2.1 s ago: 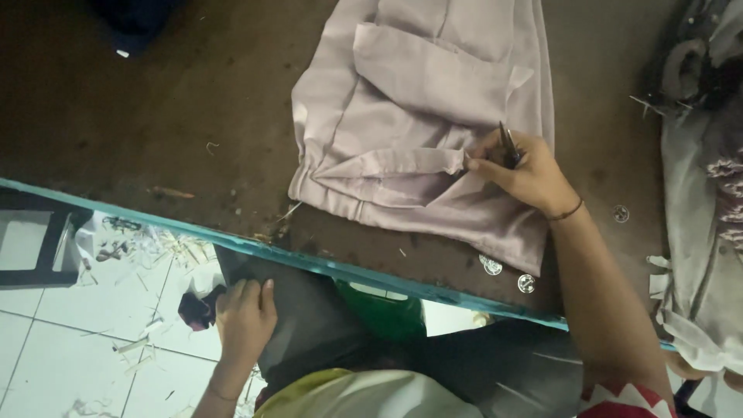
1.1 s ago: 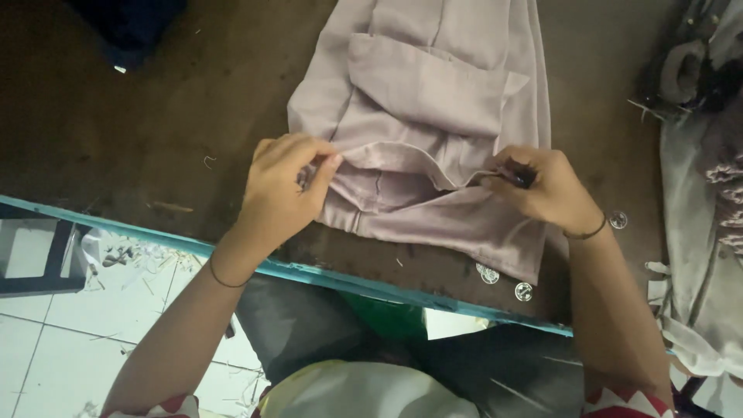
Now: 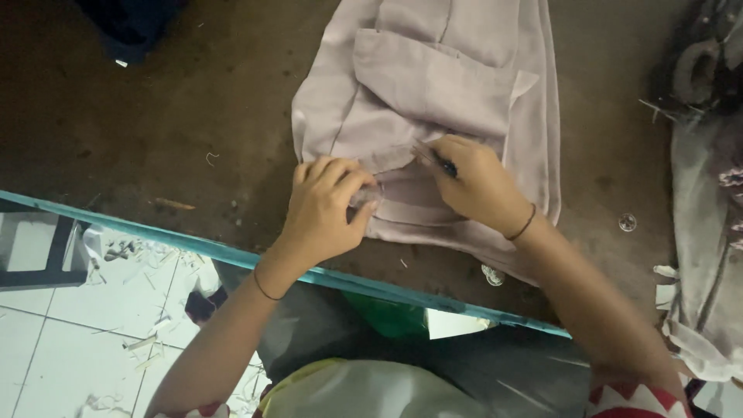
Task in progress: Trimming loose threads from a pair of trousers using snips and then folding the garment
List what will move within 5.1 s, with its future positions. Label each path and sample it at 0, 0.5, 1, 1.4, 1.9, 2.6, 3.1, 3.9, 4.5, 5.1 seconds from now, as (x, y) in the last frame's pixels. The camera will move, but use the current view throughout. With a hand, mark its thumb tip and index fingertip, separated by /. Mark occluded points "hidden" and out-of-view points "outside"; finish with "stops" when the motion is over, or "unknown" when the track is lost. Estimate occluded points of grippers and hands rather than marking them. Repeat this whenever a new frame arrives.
dark thread snips: (442, 163) (431, 173) (408, 193) (408, 185) (408, 186) (445, 178) (519, 110) (520, 140) (501, 169) hidden
left hand: (373, 206)/(371, 186) (370, 191)/(370, 186) (374, 182)/(374, 181) (375, 179)/(375, 177) (376, 180)/(379, 181) (284, 168)/(292, 171) (360, 283)/(387, 280) (344, 207)/(322, 137) (304, 173)/(307, 178) (316, 196)/(321, 195)
right hand: (424, 163)/(426, 160) (419, 176)/(406, 155) (392, 198)/(396, 189) (391, 192)/(393, 185) (392, 196)/(395, 187) (418, 185)/(417, 177) (506, 115)/(500, 117) (482, 142)/(517, 157) (499, 196)/(495, 146) (520, 233)/(509, 220)

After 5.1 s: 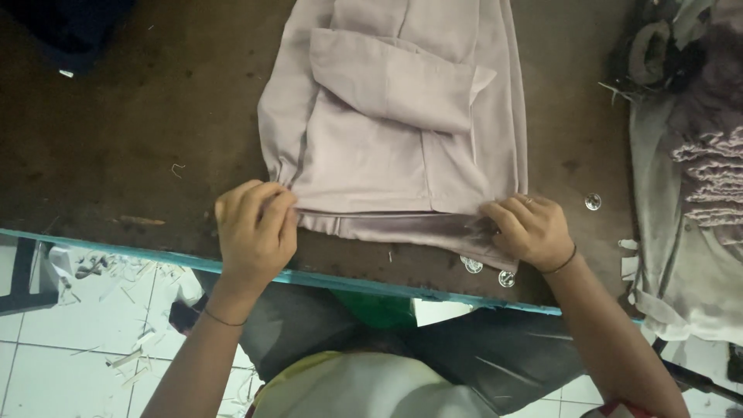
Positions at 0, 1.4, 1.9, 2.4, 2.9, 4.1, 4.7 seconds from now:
pale pink trousers: (397, 107) (401, 106) (401, 92) (402, 107) (402, 107) (401, 95) (404, 47)
dark thread snips: hidden (501, 225) (539, 92) (527, 88) (565, 96) (540, 80) (512, 19)
left hand: (290, 201)/(295, 201) (294, 207)/(306, 199) (324, 64)/(328, 60) (327, 53)/(334, 52) (318, 47)/(321, 55) (283, 72)/(285, 79) outside
right hand: (496, 220)/(484, 209) (483, 234)/(473, 211) (508, 111)/(503, 113) (498, 100)/(502, 101) (540, 105)/(520, 123) (504, 79)/(532, 101) (505, 21)/(515, 11)

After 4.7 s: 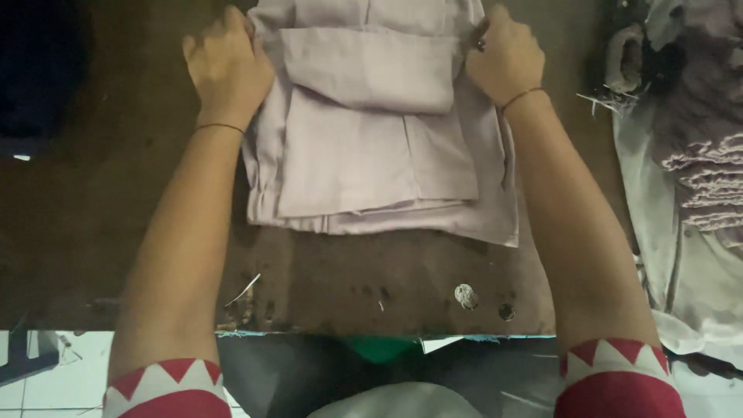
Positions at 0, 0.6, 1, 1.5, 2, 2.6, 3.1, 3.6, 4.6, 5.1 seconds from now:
pale pink trousers: (374, 81) (379, 102) (380, 95) (380, 90) (381, 87) (395, 96) (401, 95) (405, 96) (419, 97) (414, 94)
dark thread snips: (481, 43) (508, 195) (490, 188) (497, 111) (532, 151) (482, 169) (493, 171) (488, 200) (483, 193) (526, 207)
left hand: (257, 41)/(247, 34) (292, 216)/(289, 198) (277, 194)/(274, 196) (276, 134)/(272, 139) (327, 211)/(311, 186) (430, 205)/(430, 192) (442, 201)/(435, 196) (442, 198)/(436, 194) (449, 203)/(441, 200) (419, 280)/(388, 256)
right hand: (474, 45)/(483, 34) (476, 205)/(481, 179) (476, 195)/(471, 176) (486, 123)/(500, 99) (506, 152)/(516, 161) (471, 185)/(463, 161) (479, 182)/(472, 158) (468, 215)/(469, 194) (471, 206)/(468, 189) (499, 245)/(499, 209)

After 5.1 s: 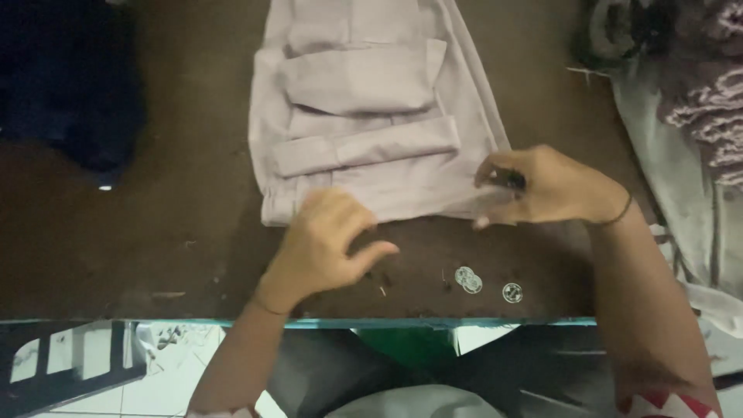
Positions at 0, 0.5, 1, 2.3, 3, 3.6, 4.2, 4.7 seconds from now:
pale pink trousers: (366, 84) (355, 90) (360, 74) (359, 76) (356, 80) (353, 84) (345, 86) (353, 83)
dark thread snips: (507, 179) (480, 171) (462, 109) (505, 97) stops
left hand: (395, 250)/(366, 231) (294, 183)/(295, 183) (303, 138)/(295, 131) (407, 150)/(410, 131) (402, 150)/(409, 128) (394, 144)/(406, 131) (367, 129)/(373, 140) (388, 179)/(394, 168)
right hand: (483, 219)/(483, 186) (459, 210)/(465, 179) (448, 129)/(453, 103) (476, 123)/(495, 120) (476, 129)/(493, 126) (471, 126)/(498, 129) (472, 125)/(496, 128) (472, 128)/(491, 126)

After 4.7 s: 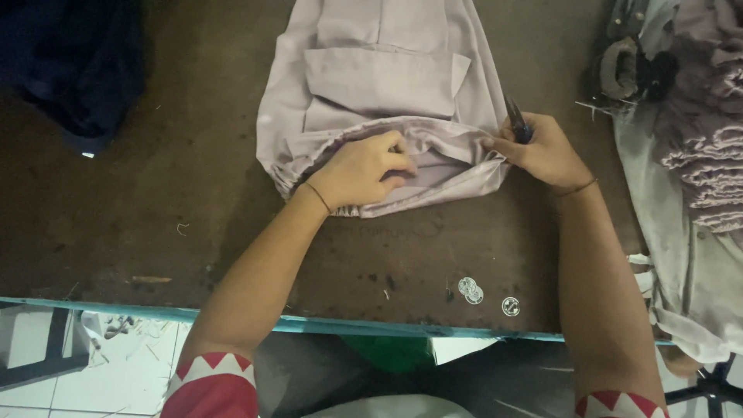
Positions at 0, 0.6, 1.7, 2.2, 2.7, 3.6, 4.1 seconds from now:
dark thread snips: (518, 122) (467, 150) (447, 172) (441, 178) (452, 173) (436, 175) (426, 170)
left hand: (402, 183)/(409, 173) (407, 166)/(399, 160) (410, 162)/(405, 156) (409, 157)/(406, 152) (342, 175)/(344, 178) (369, 181)/(370, 176) (373, 168)/(370, 164)
right hand: (485, 144)/(504, 144) (465, 140)/(441, 144) (436, 184)/(434, 168) (429, 185)/(429, 177) (435, 181)/(431, 171) (418, 188)/(411, 160) (414, 175)/(403, 163)

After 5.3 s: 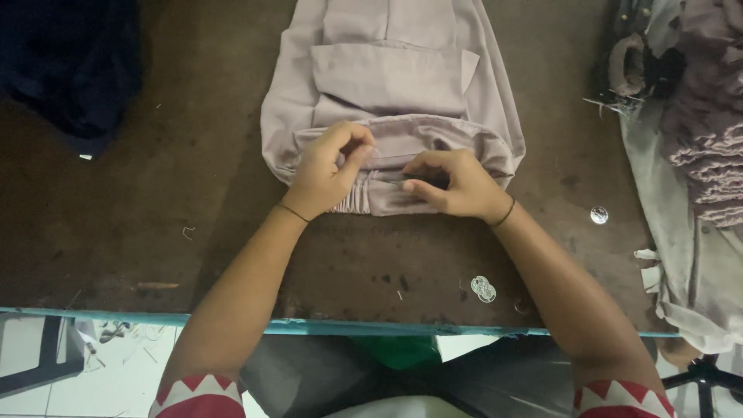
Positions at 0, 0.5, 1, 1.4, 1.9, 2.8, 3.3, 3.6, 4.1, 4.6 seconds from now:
pale pink trousers: (390, 84) (393, 83) (394, 86) (405, 88) (413, 79) (400, 89) (364, 80) (336, 91) (336, 93) (356, 92)
dark thread snips: (425, 175) (427, 174) (444, 172) (451, 172) (454, 156) (466, 134) (455, 144) (441, 144) (413, 148) (531, 106)
left hand: (373, 147)/(375, 143) (301, 110)/(300, 110) (215, 158)/(175, 140) (294, 165)/(292, 165) (291, 156)/(300, 152) (334, 144)/(334, 119) (337, 131)/(339, 126) (332, 135)/(328, 115) (337, 142)/(330, 103) (251, 76)/(277, 105)
right hand: (407, 184)/(403, 174) (409, 179)/(404, 171) (419, 175)/(419, 158) (429, 175)/(433, 154) (431, 168)/(435, 141) (447, 141)/(438, 135) (436, 144)/(427, 136) (424, 139)/(421, 116) (390, 143)/(393, 119) (510, 94)/(508, 97)

